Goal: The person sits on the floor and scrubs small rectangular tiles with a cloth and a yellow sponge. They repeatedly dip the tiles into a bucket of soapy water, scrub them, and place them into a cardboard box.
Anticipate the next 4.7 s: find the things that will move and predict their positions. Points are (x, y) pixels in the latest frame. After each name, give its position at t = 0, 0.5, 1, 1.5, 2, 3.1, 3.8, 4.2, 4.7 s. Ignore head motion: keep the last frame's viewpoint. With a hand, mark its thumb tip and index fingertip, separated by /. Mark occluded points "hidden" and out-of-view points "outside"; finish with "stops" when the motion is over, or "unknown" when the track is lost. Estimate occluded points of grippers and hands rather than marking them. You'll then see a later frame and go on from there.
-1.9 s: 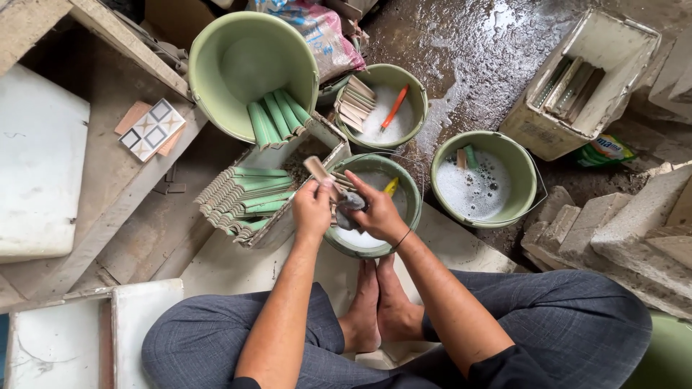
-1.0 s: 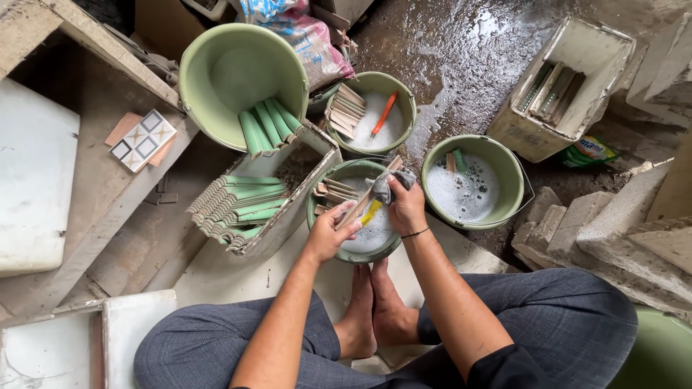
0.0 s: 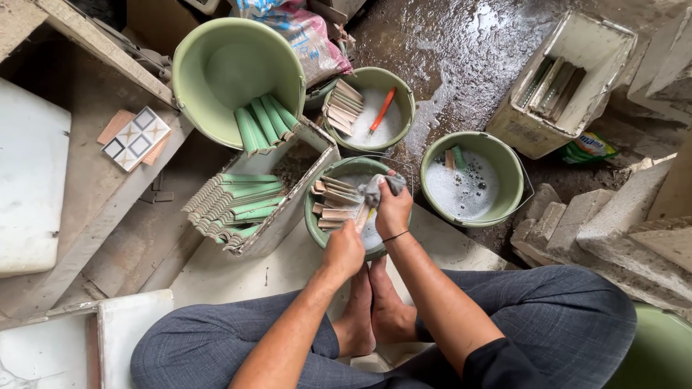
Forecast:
green-glazed trim tile with tan back: (365, 206) (364, 207) (357, 199) (358, 199) (362, 206) (353, 186) (365, 196) (358, 188) (344, 203)
grey scrubbing cloth: (382, 188) (377, 193) (363, 205) (364, 202) (379, 188) (359, 195) (385, 174) (388, 176) (377, 186)
left hand: (355, 233)/(354, 233) (352, 233)/(351, 232) (348, 225)/(347, 226) (347, 227)/(347, 226) (353, 232)/(353, 231) (353, 213)/(356, 236) (351, 223)/(348, 228) (350, 208)/(344, 211) (356, 207)/(344, 205)
right hand: (379, 178)/(388, 171) (374, 186)/(383, 179) (360, 197)/(368, 189) (360, 192)/(368, 184) (378, 179)/(388, 171) (355, 184)/(363, 175) (390, 163)/(391, 160) (383, 168)/(388, 157) (375, 172)/(376, 171)

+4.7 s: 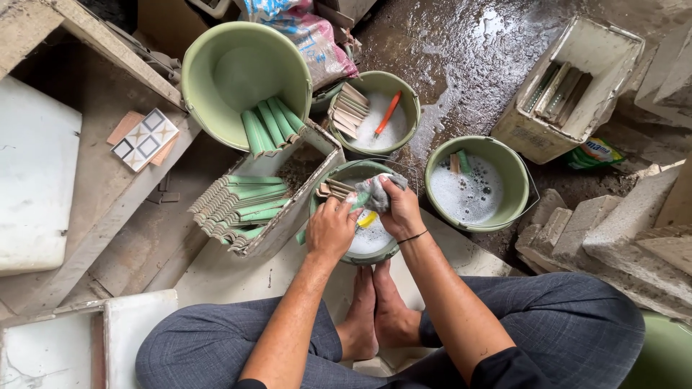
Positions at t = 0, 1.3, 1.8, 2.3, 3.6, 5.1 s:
green-glazed trim tile with tan back: (348, 206) (351, 207) (350, 208) (350, 208) (315, 199) (345, 206)
grey scrubbing cloth: (382, 190) (382, 191) (382, 193) (380, 193) (375, 202) (366, 206)
left hand: (360, 211)/(348, 209) (360, 215)/(350, 212) (359, 216)/(350, 211) (359, 214)/(348, 212) (316, 194)/(316, 191) (345, 201)/(344, 212)
right hand: (380, 176)/(381, 175) (376, 174)/(379, 177) (375, 179)/(378, 180) (372, 181)/(377, 180) (362, 191)/(371, 187) (358, 192)/(357, 186)

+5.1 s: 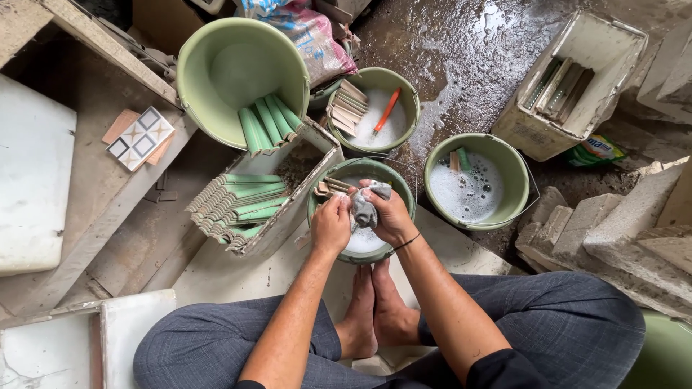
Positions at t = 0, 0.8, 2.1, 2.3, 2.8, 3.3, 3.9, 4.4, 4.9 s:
green-glazed trim tile with tan back: (346, 203) (356, 204) (362, 201) (360, 184) (354, 174) (471, 135) (466, 185) (463, 174) (459, 171)
grey scrubbing cloth: (368, 203) (375, 195) (387, 182) (364, 204) (361, 219) (359, 217) stops
left hand: (346, 199)/(345, 209) (353, 199)/(355, 210) (352, 208)/(357, 227) (345, 195)/(357, 212) (345, 202)/(346, 186) (358, 216)/(358, 207) (362, 218)/(364, 210) (363, 219)/(364, 212) (359, 217)/(358, 210)
right hand: (359, 190)/(358, 184) (369, 179)/(370, 177) (376, 166)/(379, 168) (343, 198)/(352, 195) (360, 188)/(361, 178) (473, 132)/(466, 126) (480, 187)/(479, 186) (474, 157)/(472, 160) (469, 149)/(467, 149)

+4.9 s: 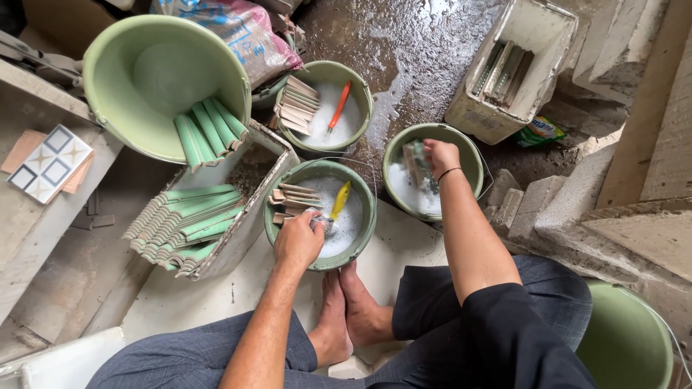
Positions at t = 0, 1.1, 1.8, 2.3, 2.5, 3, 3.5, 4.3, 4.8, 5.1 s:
green-glazed trim tile with tan back: hidden (303, 206) (294, 205) (307, 210) (320, 214) (327, 201) (326, 198) (332, 213) (324, 212) (322, 209)
grey scrubbing cloth: (319, 221) (311, 226) (330, 236) (333, 199) (332, 205) (339, 192) (345, 188) (343, 186) (336, 188) (335, 180)
left hand: (322, 224)/(321, 216) (295, 215)/(292, 204) (296, 211)/(292, 205) (284, 233)/(290, 213) (306, 257)/(308, 229) (319, 232)/(319, 223) (316, 230)/(315, 219) (325, 240)/(320, 233) (317, 238)/(314, 231) (317, 237)/(314, 233)
right hand: (426, 139)/(425, 139) (318, 236)/(316, 224) (338, 238)/(338, 235) (330, 197)/(332, 189) (318, 206)/(328, 200) (347, 181)/(342, 180) (355, 177)/(354, 172) (342, 180)/(360, 163) (329, 183)/(346, 169) (326, 174)/(342, 162)

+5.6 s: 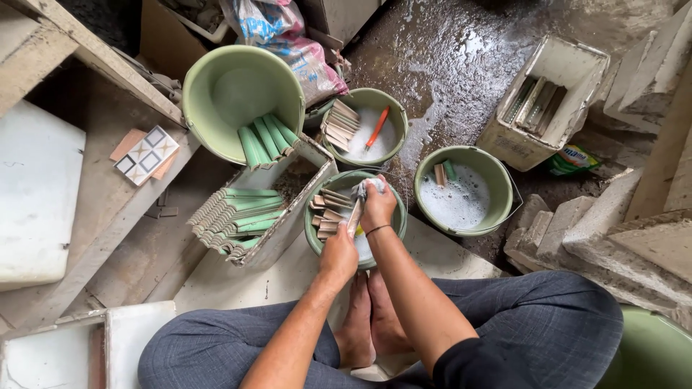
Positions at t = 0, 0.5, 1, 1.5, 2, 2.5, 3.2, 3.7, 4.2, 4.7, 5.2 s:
green-glazed trim tile with tan back: (356, 213) (355, 211) (354, 198) (353, 211) (354, 205) (331, 183) (310, 192) (363, 198) (355, 193) (355, 204) (359, 211)
grey scrubbing cloth: (369, 189) (364, 194) (355, 201) (365, 187) (360, 194) (347, 203) (363, 204) (369, 197) (357, 197) (360, 199) (369, 190)
left hand: (349, 236)/(346, 231) (348, 233)/(345, 226) (344, 227)/(343, 218) (346, 234)/(343, 230) (347, 226)/(345, 222) (339, 186)/(344, 183) (280, 193)/(274, 187) (354, 227)/(353, 210) (348, 219)/(347, 216) (350, 225)/(349, 225) (355, 231)/(353, 234)
right hand: (362, 182)/(377, 173) (358, 187)/(373, 178) (351, 194)/(365, 184) (360, 178)/(375, 171) (354, 185)/(367, 177) (341, 209)/(346, 170) (372, 189)/(371, 177) (365, 188)/(380, 173) (357, 188)/(371, 176) (356, 189)/(372, 179) (363, 179)/(379, 172)

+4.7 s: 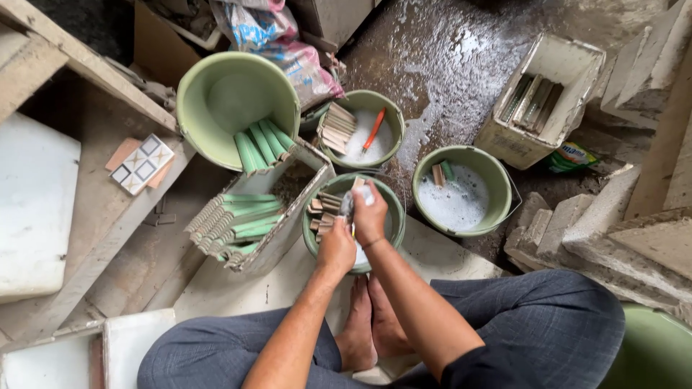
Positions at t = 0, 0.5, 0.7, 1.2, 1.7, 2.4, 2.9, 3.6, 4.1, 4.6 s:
grey scrubbing cloth: (356, 200) (365, 190) (355, 198) (353, 196) (361, 186) (358, 188) (351, 190) (358, 181) (351, 193) (350, 198)
right hand: (352, 190)/(368, 179) (359, 180)/(375, 172) (351, 187)/(364, 179) (347, 185)/(362, 175) (357, 175)/(370, 167) (353, 174)/(364, 167) (348, 178)/(358, 171) (353, 169)/(364, 162) (345, 187)/(356, 182) (344, 187)/(356, 181)

